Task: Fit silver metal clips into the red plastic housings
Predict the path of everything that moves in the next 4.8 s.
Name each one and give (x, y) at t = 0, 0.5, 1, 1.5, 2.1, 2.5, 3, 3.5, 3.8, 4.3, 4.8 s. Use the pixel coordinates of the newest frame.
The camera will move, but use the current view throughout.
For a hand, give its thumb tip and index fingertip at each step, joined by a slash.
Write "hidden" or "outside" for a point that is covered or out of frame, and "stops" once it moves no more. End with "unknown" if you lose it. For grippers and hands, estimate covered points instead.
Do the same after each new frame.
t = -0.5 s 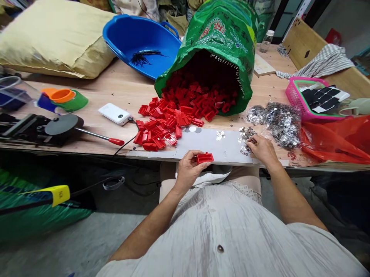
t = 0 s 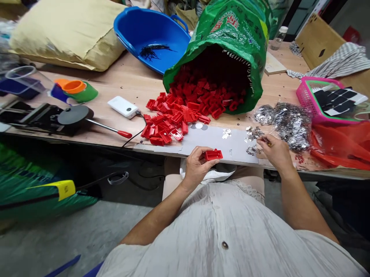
red plastic housing: (214, 155) (217, 154) (218, 156) (218, 158) (220, 162) (219, 165) (212, 159) (209, 155) (208, 155) (210, 154) (211, 152)
small yellow-handled metal tool: (267, 141) (238, 150) (235, 153) (238, 153) (233, 154) (233, 157) (233, 147) (232, 146) (232, 146) (231, 144) hidden
small silver metal clip: (258, 139) (229, 149) (227, 152) (225, 151) hidden hidden hidden hidden hidden hidden hidden
left hand: (219, 161)/(213, 151) (225, 159)/(220, 152) (224, 159)/(222, 152) (224, 160)/(221, 154) (228, 165)/(224, 159) (226, 170)/(223, 163) (217, 165)/(212, 156) (204, 150)/(208, 150) (203, 149)/(208, 153) (212, 154)/(210, 143) (213, 155)/(213, 141)
right hand: (259, 141)/(258, 142) (229, 152)/(229, 152) (228, 154)/(229, 155) (230, 154)/(226, 154) (224, 158)/(230, 156) (224, 164)/(227, 159) (225, 152)/(222, 150) (226, 135)/(226, 136) (229, 134)/(228, 134) (221, 148)/(223, 150) (218, 160)/(217, 160)

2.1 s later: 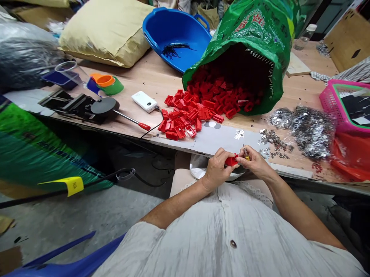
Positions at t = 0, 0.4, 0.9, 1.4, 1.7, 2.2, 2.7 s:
red plastic housing: (231, 161) (231, 163) (224, 157) (221, 153) (220, 152) (223, 151) (225, 149)
small yellow-handled metal tool: (246, 155) (245, 157) (246, 148) (246, 146) (246, 146) (245, 144) hidden
left hand: (239, 164)/(236, 158) (238, 170)/(235, 161) (229, 163)/(224, 154) (216, 147)/(221, 148) (215, 146)/(221, 151) (225, 152)/(223, 141) (227, 153)/(227, 140)
right hand: (236, 157)/(242, 156) (237, 163)/(239, 159) (237, 152)/(234, 149) (239, 135)/(239, 136) (242, 134)/(241, 134) (235, 147)/(235, 149) (230, 158)/(230, 158)

